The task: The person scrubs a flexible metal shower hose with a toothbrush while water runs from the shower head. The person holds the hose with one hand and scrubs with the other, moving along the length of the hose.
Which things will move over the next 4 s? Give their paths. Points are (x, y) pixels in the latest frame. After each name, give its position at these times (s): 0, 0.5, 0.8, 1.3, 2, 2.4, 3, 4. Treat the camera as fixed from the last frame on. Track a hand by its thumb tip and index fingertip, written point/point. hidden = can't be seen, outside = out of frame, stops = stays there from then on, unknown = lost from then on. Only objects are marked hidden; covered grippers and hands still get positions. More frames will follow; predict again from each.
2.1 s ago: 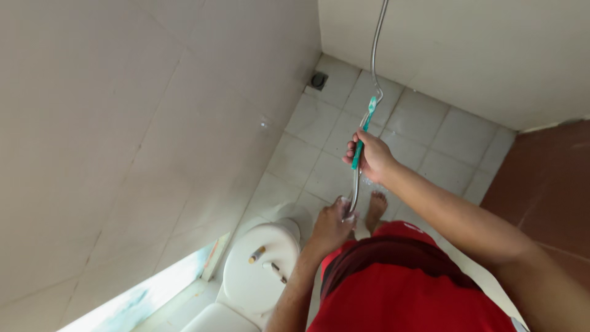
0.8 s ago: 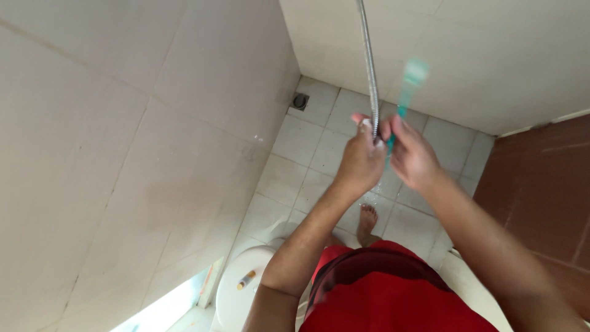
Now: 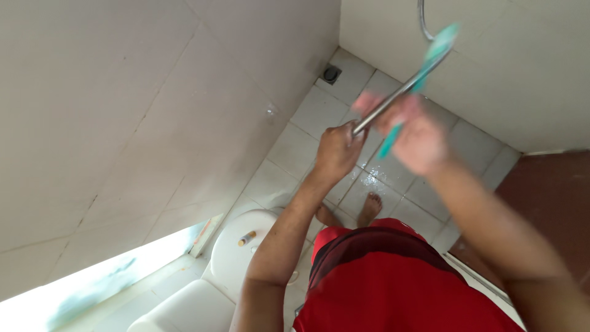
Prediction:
teal toothbrush: (415, 90) (542, 105) (445, 135) (359, 162) (352, 153) (349, 157) (372, 134) (369, 147)
metal shower hose with shower head: (401, 92) (411, 126) (413, 96) (347, 109) (364, 108) (363, 104) (368, 110) (363, 107)
left hand: (364, 130)/(361, 132) (342, 165)/(340, 162) (326, 159)/(316, 162) (327, 159)/(318, 161) (331, 162)/(320, 166) (332, 167)/(320, 170) (331, 162)/(322, 165) (333, 162)/(325, 167)
right hand: (417, 96)/(394, 109) (576, 41)/(544, 79) (540, 38)/(507, 54) (374, 166)/(370, 158) (372, 156)/(369, 153) (372, 157)/(369, 153) (382, 149)/(380, 144) (387, 156)/(383, 157)

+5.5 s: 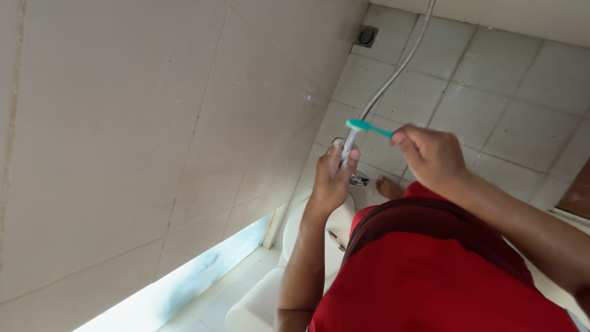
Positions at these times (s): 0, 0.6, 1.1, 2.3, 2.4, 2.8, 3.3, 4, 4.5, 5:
teal toothbrush: (378, 131) (385, 125) (388, 127) (384, 129) (371, 149) (381, 129) (377, 136) (388, 146) (385, 175) (395, 196)
metal shower hose with shower head: (387, 84) (384, 88) (381, 89) (382, 90) (382, 89) (382, 89) (385, 87) (387, 97) (385, 113) (394, 128)
left hand: (355, 150)/(355, 156) (349, 147)/(353, 158) (365, 159)/(366, 160) (354, 159)/(354, 171) (353, 160)/(353, 173) (356, 162)/(356, 174) (364, 162)/(367, 174) (367, 172)/(374, 183) (369, 196)/(377, 201) (376, 210)/(383, 212)
right hand: (396, 148)/(390, 147) (399, 143)/(391, 132) (408, 134)/(404, 124) (398, 146)/(396, 157) (389, 147)/(387, 154) (395, 141)/(395, 149) (395, 145)/(394, 148) (406, 148)/(402, 144) (404, 170)/(399, 165) (412, 186)/(407, 179)

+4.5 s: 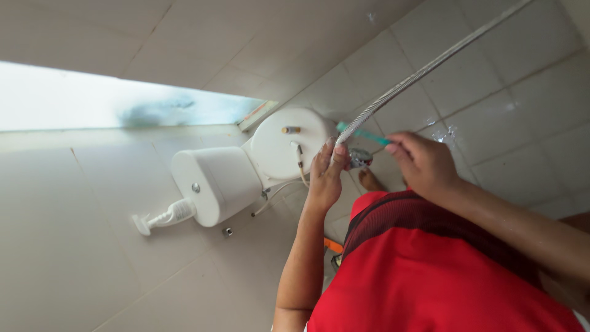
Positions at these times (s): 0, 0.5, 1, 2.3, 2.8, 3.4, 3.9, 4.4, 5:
teal toothbrush: (369, 136) (362, 160) (385, 149) (337, 133) (352, 121) (334, 122) (340, 121) (334, 138) (364, 123)
metal shower hose with shower head: (419, 74) (413, 96) (397, 95) (357, 96) (365, 97) (363, 81) (363, 79) (386, 95) (383, 99)
left hand: (340, 145)/(345, 154) (337, 161)/(341, 167) (323, 150)/(329, 173) (314, 147)/(308, 146) (312, 146)/(307, 142) (295, 130)/(306, 151) (299, 135)/(309, 153) (308, 140)/(318, 153) (315, 141)/(310, 162)
right hand: (389, 143)/(389, 136) (383, 162)/(385, 153) (397, 154)/(397, 160) (352, 156)/(364, 154) (364, 146)/(370, 151) (344, 127)/(337, 135) (355, 135)/(349, 142) (351, 151)/(355, 151) (363, 144)/(360, 145)

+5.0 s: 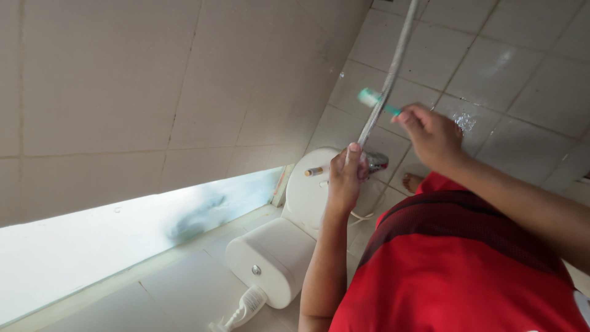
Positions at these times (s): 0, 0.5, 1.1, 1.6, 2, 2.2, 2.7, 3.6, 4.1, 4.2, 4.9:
teal toothbrush: (387, 108) (382, 120) (373, 140) (403, 112) (373, 133) (381, 109) (392, 113) (378, 114) (366, 130) (381, 108) (400, 101)
metal shower hose with shower head: (392, 74) (377, 72) (383, 70) (381, 67) (382, 63) (377, 63) (410, 64) (381, 59) (376, 61) (376, 63) (387, 65)
left hand: (353, 144)/(360, 167) (343, 145)/(354, 164) (342, 144)/(354, 163) (341, 138)/(352, 167) (347, 138)/(364, 157) (348, 140)/(362, 158) (367, 139)/(362, 143) (349, 138)/(354, 158) (344, 139)/(353, 157) (343, 139)/(351, 158) (359, 142)/(357, 148)
right hand: (398, 125)/(395, 129) (396, 136)/(392, 138) (398, 138)/(398, 138) (413, 120)/(405, 123) (391, 124)/(382, 134) (397, 121)/(388, 130) (414, 122)/(416, 119) (404, 112)/(399, 114) (392, 131)/(387, 133) (401, 118)/(394, 120) (421, 109)/(413, 124)

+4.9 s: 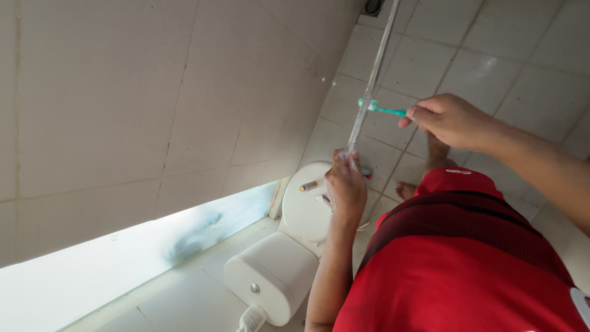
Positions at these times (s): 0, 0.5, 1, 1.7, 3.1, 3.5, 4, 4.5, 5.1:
teal toothbrush: (390, 111) (393, 100) (393, 116) (394, 102) (372, 63) (355, 82) (384, 49) (378, 47) (396, 44)
metal shower hose with shower head: (373, 77) (374, 75) (371, 78) (381, 75) (360, 28) (355, 12) (367, 9) (371, 8) (375, 11)
left hand: (352, 153)/(351, 160) (356, 152)/(354, 158) (355, 149)/(351, 152) (351, 155)/(350, 164) (335, 112)/(347, 121) (325, 91)/(339, 106) (337, 92)/(337, 102) (340, 92)/(337, 100) (348, 92)/(340, 84)
right hand: (411, 117)/(405, 132) (416, 108)/(412, 120) (424, 127)/(417, 120) (418, 114)/(406, 106) (395, 80)/(384, 67) (386, 92)/(372, 76) (407, 58)/(402, 78) (403, 62)/(398, 78) (416, 64)/(411, 56)

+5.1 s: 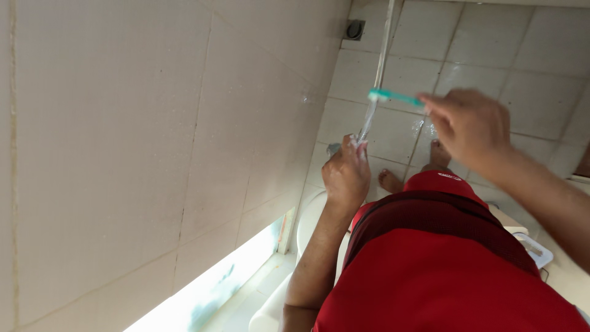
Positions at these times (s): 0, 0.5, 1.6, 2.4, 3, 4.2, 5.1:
teal toothbrush: (403, 98) (390, 111) (410, 89) (391, 116) (402, 95) (377, 118) (412, 80)
metal shower hose with shower head: (380, 72) (371, 71) (378, 69) (395, 75) (396, 71) (368, 67) (385, 64)
left hand: (363, 144)/(354, 137) (360, 142)/(357, 143) (347, 145)/(352, 155) (373, 152)/(369, 154) (361, 164)/(368, 171) (343, 143)/(352, 161) (358, 140)/(367, 151)
right hand: (425, 115)/(418, 107) (413, 128)/(404, 116) (432, 111)/(425, 106) (416, 105)/(425, 119) (427, 109)/(421, 100) (394, 128)/(388, 121) (429, 99)/(422, 91)

